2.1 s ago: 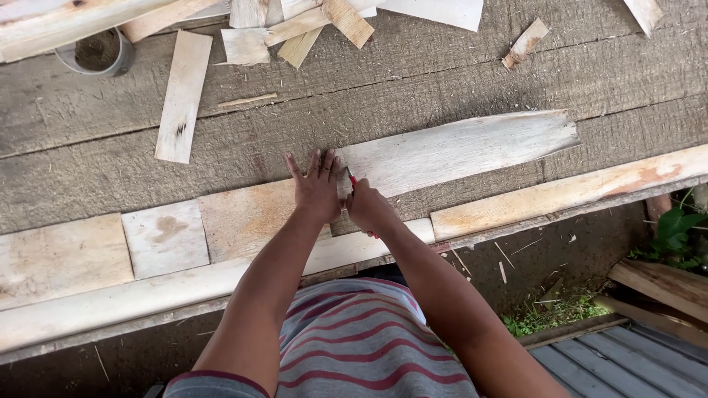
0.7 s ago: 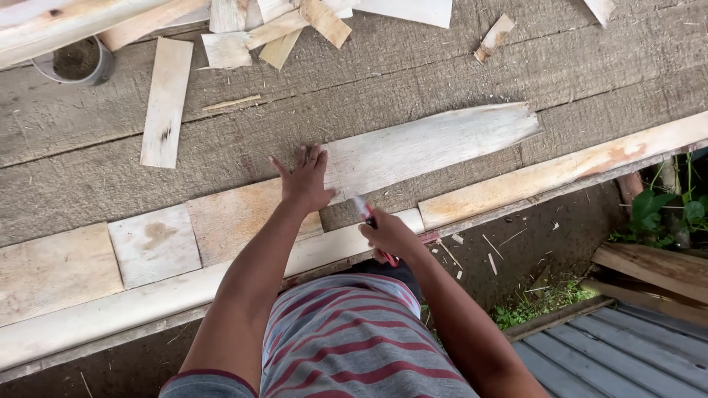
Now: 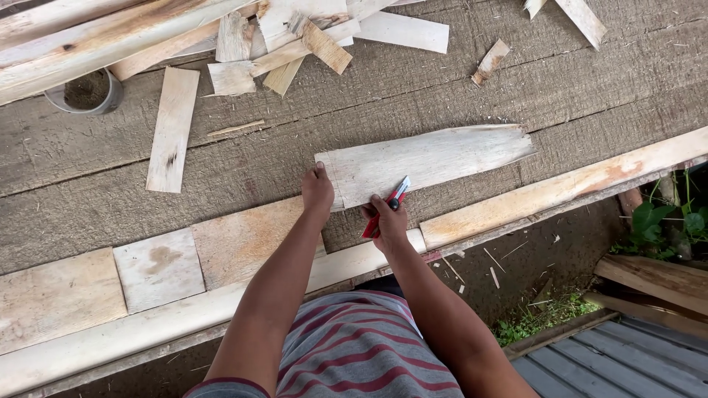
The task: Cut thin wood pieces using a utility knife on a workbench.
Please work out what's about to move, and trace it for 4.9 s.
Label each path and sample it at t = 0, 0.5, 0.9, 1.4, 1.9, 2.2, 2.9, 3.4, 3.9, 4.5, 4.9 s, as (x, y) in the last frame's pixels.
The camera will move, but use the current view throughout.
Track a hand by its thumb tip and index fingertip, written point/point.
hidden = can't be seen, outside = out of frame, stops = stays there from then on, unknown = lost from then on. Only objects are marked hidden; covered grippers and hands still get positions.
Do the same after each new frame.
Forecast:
red utility knife: (387, 207) (389, 203) (392, 200) (398, 169) (347, 168) (380, 171) (375, 157) (369, 153) (368, 162) (369, 193) (370, 209)
long tapered pale veneer strip: (423, 161) (422, 156) (421, 155) (438, 99) (232, 174) (241, 192) (199, 152) (199, 155) (196, 148) (191, 135) (188, 130)
small narrow veneer offcut: hidden (330, 166) (333, 166) (350, 153) (367, 139) (364, 142) (367, 140) (370, 140) (369, 140) (370, 154) (370, 151)
left hand: (315, 164)/(325, 174) (325, 154)/(343, 156) (325, 157)/(333, 154) (346, 164)/(348, 183) (322, 170)/(338, 163) (319, 184)/(327, 180) (338, 172)/(323, 171) (337, 173)/(323, 168) (336, 167)/(323, 164) stops
right hand: (371, 194)/(381, 198) (374, 192)/(382, 197) (375, 188)/(384, 192) (373, 166)/(387, 154) (344, 179)/(351, 173) (363, 175)/(373, 174) (361, 161)/(376, 157) (363, 152)/(372, 152) (361, 161)/(370, 161) (362, 202)/(369, 200) (364, 216)/(372, 213)

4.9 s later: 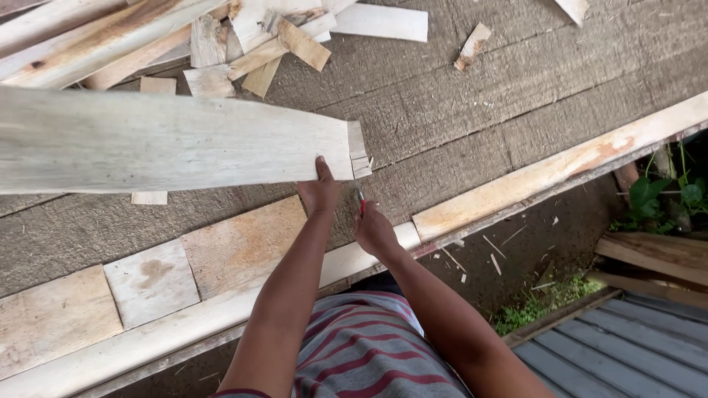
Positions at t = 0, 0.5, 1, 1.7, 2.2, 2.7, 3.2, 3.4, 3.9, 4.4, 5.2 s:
red utility knife: (363, 208) (353, 158) (349, 149) (354, 184) (378, 175) (365, 149) (361, 149) (359, 149) (363, 146) (357, 145) (362, 141)
long tapered pale veneer strip: (171, 143) (181, 170) (187, 174) (184, 166) (197, 176) (228, 167) (225, 161) (228, 160) (202, 153) (212, 159) (216, 154)
small narrow veneer offcut: (358, 149) (350, 138) (351, 137) (354, 150) (349, 152) (351, 139) (351, 139) (351, 138) (349, 135) (347, 129) (356, 147)
left hand: (323, 166)/(312, 164) (316, 171)/(298, 167) (319, 175)/(308, 173) (316, 168)/(306, 168) (287, 168)/(275, 172) (282, 168)/(275, 168) (279, 168)/(276, 163) (280, 166)/(277, 161) (273, 157)/(266, 155) (272, 160)/(267, 159) (275, 165)/(268, 161)
right hand: (357, 216)/(365, 212) (344, 158)/(355, 159) (341, 151)/(351, 152) (346, 184)/(355, 183) (358, 171)/(371, 178) (348, 139)/(354, 138) (350, 136)/(354, 137) (345, 136)/(347, 137) (340, 145)/(351, 140) (344, 134)/(343, 139) (352, 123)/(344, 129)

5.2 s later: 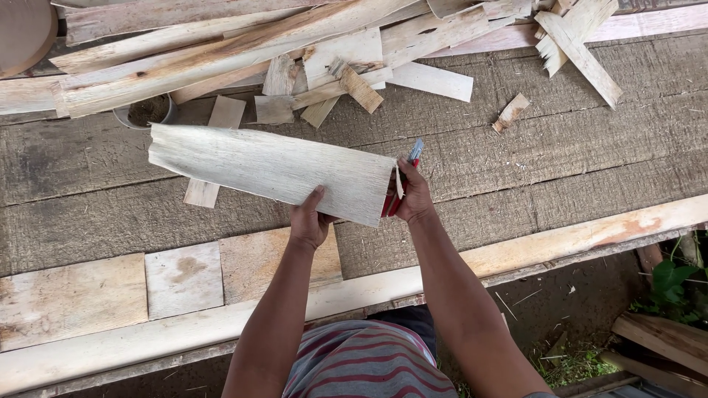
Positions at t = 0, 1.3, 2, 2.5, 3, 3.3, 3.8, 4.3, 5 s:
red utility knife: (405, 177) (365, 203) (380, 185) (339, 72) (345, 65) (377, 141) (388, 233) (432, 245) (437, 201)
long tapered pale veneer strip: (273, 168) (209, 203) (214, 193) (191, 141) (207, 131) (245, 130) (383, 136) (426, 186) (420, 176)
small narrow veneer offcut: (398, 181) (357, 202) (363, 178) (322, 55) hidden hidden hidden hidden hidden
left hand: (322, 186)/(315, 182) (283, 193)/(278, 201) (286, 186)/(281, 192) (266, 123)/(260, 138) (281, 113)/(272, 125) (326, 165)/(310, 163) (353, 170)/(352, 159) (393, 186)/(398, 172) (417, 204)/(399, 166)
right hand: (399, 160)/(390, 163) (364, 213)/(367, 188) (363, 183)/(367, 178) (323, 54)/(331, 51) (321, 47)/(335, 44) (360, 146)/(364, 133) (370, 227)/(376, 223) (418, 236)/(419, 231) (431, 203)/(434, 205)

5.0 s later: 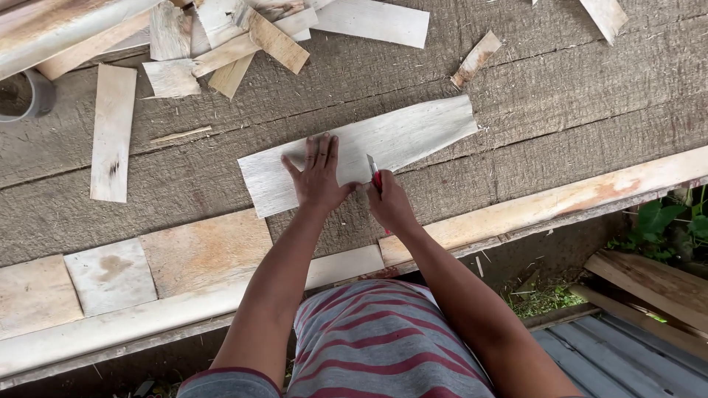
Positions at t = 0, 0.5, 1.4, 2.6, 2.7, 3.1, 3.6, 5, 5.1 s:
red utility knife: (377, 180) (364, 164) (348, 144) (361, 185) (356, 162) (346, 147) (346, 145) (362, 198) (363, 201)
left hand: (358, 182)/(336, 138) (346, 185)/(331, 136) (340, 191)/(332, 137) (344, 189)/(333, 134) (343, 190)/(332, 136) (341, 191)/(333, 135) (343, 191)/(333, 136) (339, 188)/(334, 137) (338, 186)/(333, 137)
right hand: (369, 184)/(376, 184) (353, 165)/(362, 162) (342, 152)/(350, 150) (355, 197)/(361, 195) (352, 177)/(359, 175) (343, 159)/(352, 159) (341, 160)/(351, 160) (360, 213)/(366, 210) (360, 218)/(366, 214)

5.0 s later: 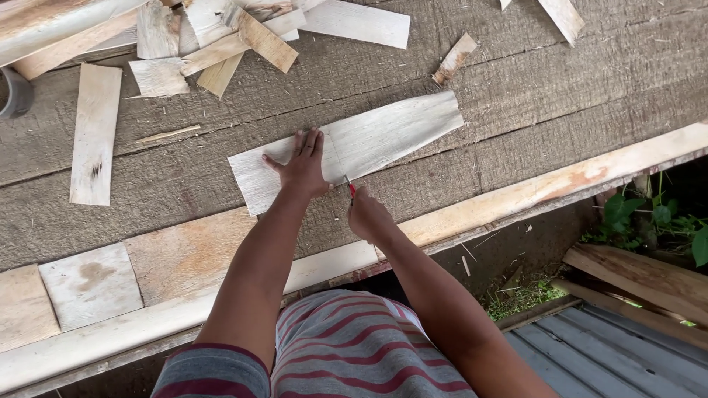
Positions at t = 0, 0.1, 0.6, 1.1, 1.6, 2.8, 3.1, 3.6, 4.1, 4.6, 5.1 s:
red utility knife: (352, 192) (353, 194) (358, 187) (334, 141) (332, 138) (350, 187) (350, 193) (352, 201) (350, 209) (354, 215) (363, 190)
left hand: (329, 184)/(321, 134) (328, 182)/(321, 134) (327, 184)/(320, 136) (327, 187)/(320, 135) (326, 186)/(320, 136) (328, 183)/(320, 133) (327, 184)/(321, 134) (328, 184)/(321, 135) (329, 194)/(320, 138) (327, 205)/(326, 149) (319, 151)/(328, 132)
right hand: (351, 207)/(356, 204) (351, 211)/(356, 208) (353, 200)/(363, 197) (333, 154)/(341, 154) (331, 157)/(337, 156) (350, 204)/(353, 199) (349, 211)/(356, 201) (348, 217)/(354, 211) (352, 225)/(356, 214) (354, 231)/(360, 226) (358, 206)/(367, 204)

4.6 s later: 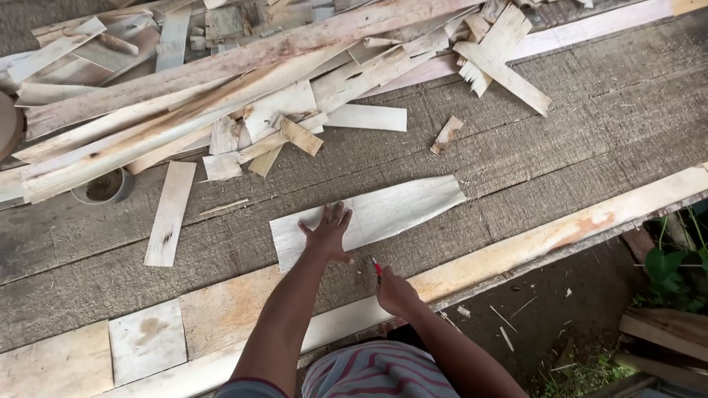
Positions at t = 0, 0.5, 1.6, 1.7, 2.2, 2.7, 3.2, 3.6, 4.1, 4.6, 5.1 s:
red utility knife: (377, 270) (383, 246) (356, 227) (354, 228) (356, 227) (361, 248) (375, 271) (365, 252) (364, 251) (364, 252) (372, 267)
left hand: (353, 261)/(349, 213) (343, 215)/(350, 200) (281, 235)/(251, 234) (287, 227)/(269, 228) (301, 220)/(292, 199) (309, 216)/(309, 200) (306, 220)/(301, 201) (321, 244)/(300, 209) (338, 255)/(350, 229) (337, 253)/(349, 230) (340, 256)/(344, 226)
right hand: (378, 284)/(384, 281) (379, 260)/(388, 258) (359, 243)/(362, 238) (361, 247)/(363, 237) (358, 247)/(361, 236) (367, 275)/(368, 253) (378, 287)/(381, 282) (367, 268)/(371, 264) (370, 269)/(371, 264) (371, 273)/(374, 258) (376, 285)/(379, 278)

